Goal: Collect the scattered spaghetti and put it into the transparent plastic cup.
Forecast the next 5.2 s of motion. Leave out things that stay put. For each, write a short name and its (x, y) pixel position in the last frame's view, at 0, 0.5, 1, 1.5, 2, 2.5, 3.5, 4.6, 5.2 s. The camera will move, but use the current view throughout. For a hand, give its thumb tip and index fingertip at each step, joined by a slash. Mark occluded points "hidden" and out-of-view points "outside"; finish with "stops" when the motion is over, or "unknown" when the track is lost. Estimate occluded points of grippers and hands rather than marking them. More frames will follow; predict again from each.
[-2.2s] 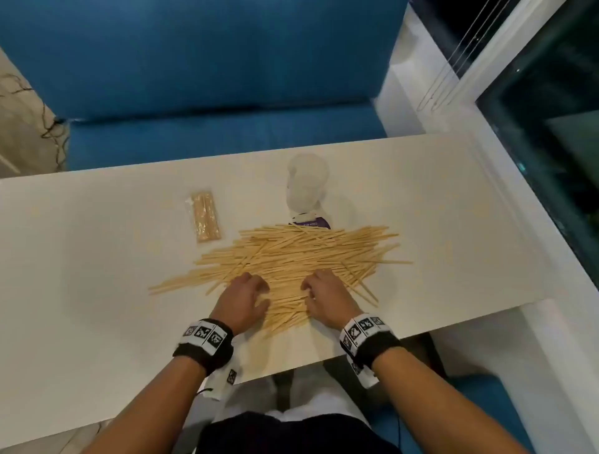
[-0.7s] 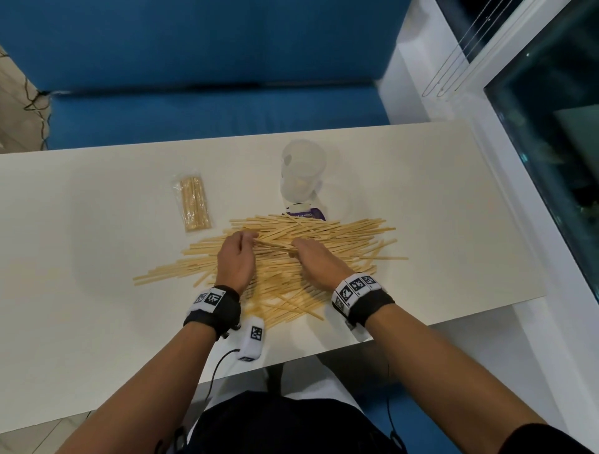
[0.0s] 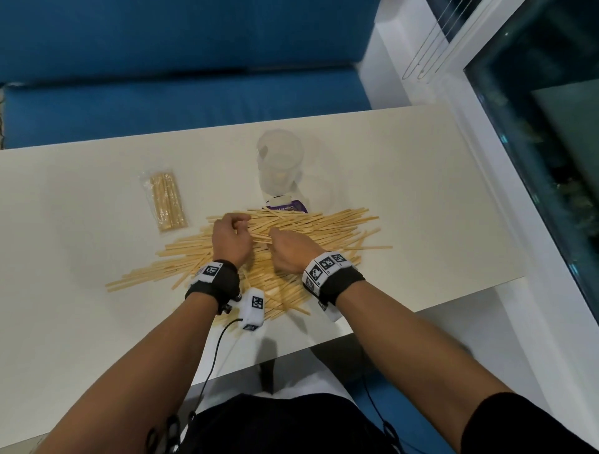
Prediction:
bunch of spaghetti: (262, 238) (278, 227) (293, 187) (282, 211) (284, 219) (287, 221) (290, 118) (275, 156) (282, 144)
left hand: (241, 222)/(249, 217) (244, 218)/(247, 217) (268, 217)/(290, 225) (272, 223)/(286, 214) (273, 240)/(284, 230) (272, 246)/(285, 237) (262, 130)/(279, 142) (293, 174)/(266, 131) (289, 167)/(268, 132)
right hand: (271, 247)/(275, 242) (291, 243)/(287, 238) (281, 188)/(274, 199) (262, 212)/(268, 216) (270, 215)/(275, 213) (276, 204)/(269, 232) (294, 100)/(291, 110) (287, 146)/(290, 135) (305, 150)/(301, 157)

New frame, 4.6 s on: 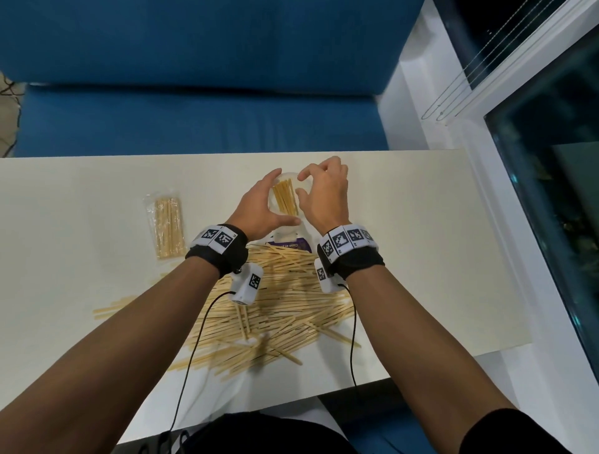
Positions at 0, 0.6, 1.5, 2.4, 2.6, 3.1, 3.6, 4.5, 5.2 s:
bunch of spaghetti: (285, 198) (294, 185) (288, 200) (287, 204) (290, 203) (299, 199) stops
left hand: (301, 219)/(279, 170) (298, 211)/(280, 172) (299, 216)/(277, 173) (297, 216)/(273, 171) (297, 225)/(263, 174) (255, 283)/(258, 277) (246, 304)/(242, 296) (243, 298)/(243, 294) (260, 280)/(250, 268)
right hand: (299, 187)/(303, 177) (317, 192)/(312, 199) (290, 201)/(279, 191) (289, 195)/(283, 188) (293, 183)/(286, 181) (288, 297)/(283, 278) (284, 292)/(277, 280) (316, 281)/(299, 268) (320, 281)/(304, 269)

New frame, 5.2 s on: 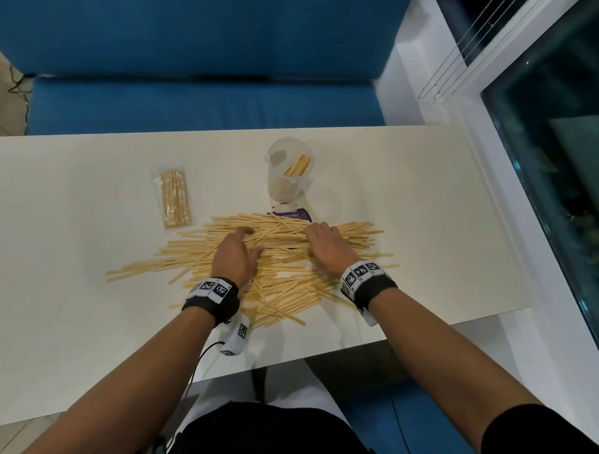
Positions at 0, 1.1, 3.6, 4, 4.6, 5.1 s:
bunch of spaghetti: (283, 241) (296, 186) (283, 196) (311, 193) (310, 191) (315, 193)
left hand: (262, 244)/(253, 234) (277, 237)/(286, 229) unknown
right hand: (320, 246)/(305, 235) (289, 198)/(283, 197) (270, 194)/(265, 219) (300, 185)/(301, 209) (311, 172)/(298, 210) (316, 185)/(305, 182)

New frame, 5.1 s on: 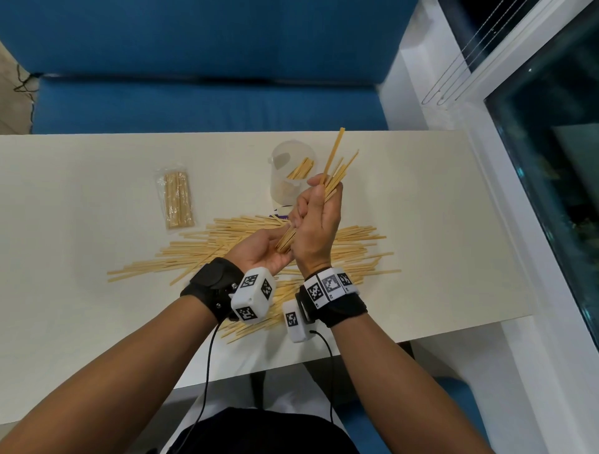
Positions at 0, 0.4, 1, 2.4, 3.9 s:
bunch of spaghetti: (318, 197) (317, 200) (295, 223) (308, 141) (297, 166)
left hand: (296, 232)/(303, 230) (294, 232)/(303, 229) (294, 239)/(300, 229) (274, 168)/(266, 162) (299, 186)/(281, 141)
right hand: (320, 189)/(309, 185) (329, 186)/(303, 198) (329, 189)/(308, 185) (343, 89)/(331, 97) (306, 150)/(308, 148)

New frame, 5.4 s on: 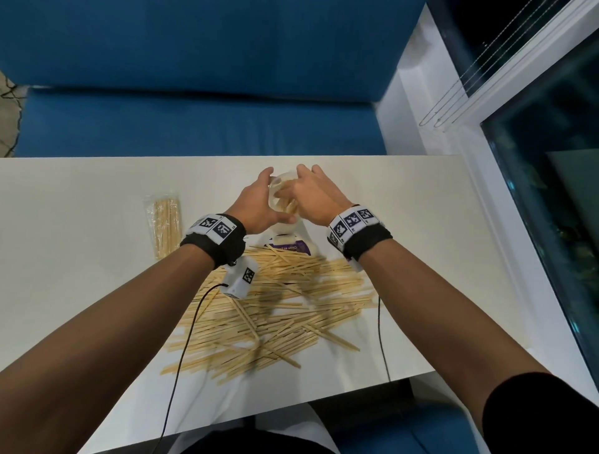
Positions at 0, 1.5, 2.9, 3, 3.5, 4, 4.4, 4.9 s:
bunch of spaghetti: hidden hidden (271, 247) (264, 252) (254, 258) (250, 257) (260, 241) (309, 205)
left hand: (296, 219)/(271, 169) (234, 290)/(238, 282) (234, 277)/(227, 258) (240, 273)/(225, 249) (219, 245)/(214, 247) (219, 251)/(228, 249) (198, 229)/(220, 232) (264, 257)/(286, 272)
right hand: (286, 204)/(276, 196) (272, 273)/(264, 258) (294, 266)/(278, 249) (290, 272)/(276, 258) (279, 269)/(273, 269) (271, 267)/(267, 261) (256, 247)/(271, 261) (284, 194)/(296, 225)

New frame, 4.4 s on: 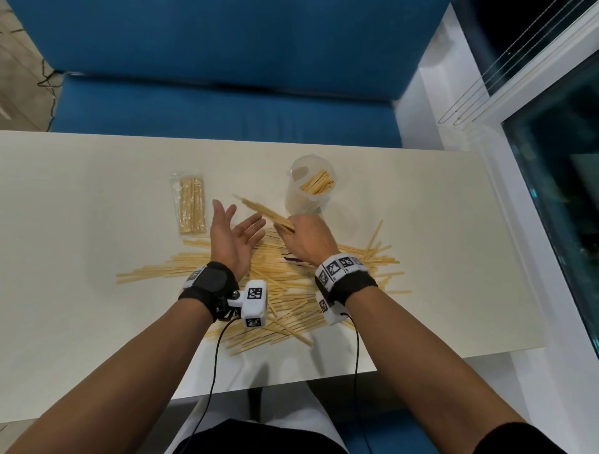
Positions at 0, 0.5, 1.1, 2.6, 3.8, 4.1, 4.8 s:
bunch of spaghetti: (280, 219) (331, 179) (337, 186) (342, 194) (392, 185) (329, 207) (319, 204)
few spaghetti strands: hidden hidden hidden hidden (271, 240) (292, 225) (297, 229)
left hand: (223, 203)/(242, 209) (283, 234)/(303, 251) (296, 243)/(307, 259) (299, 229)/(316, 251) (268, 246)/(277, 259) (289, 230)/(296, 245) (298, 249)/(305, 233)
right hand: (276, 224)/(289, 239) (308, 169)/(318, 198) (318, 172)/(323, 202) (338, 170)/(334, 198) (392, 161)/(378, 186) (314, 190)/(303, 214) (300, 202)/(295, 221)

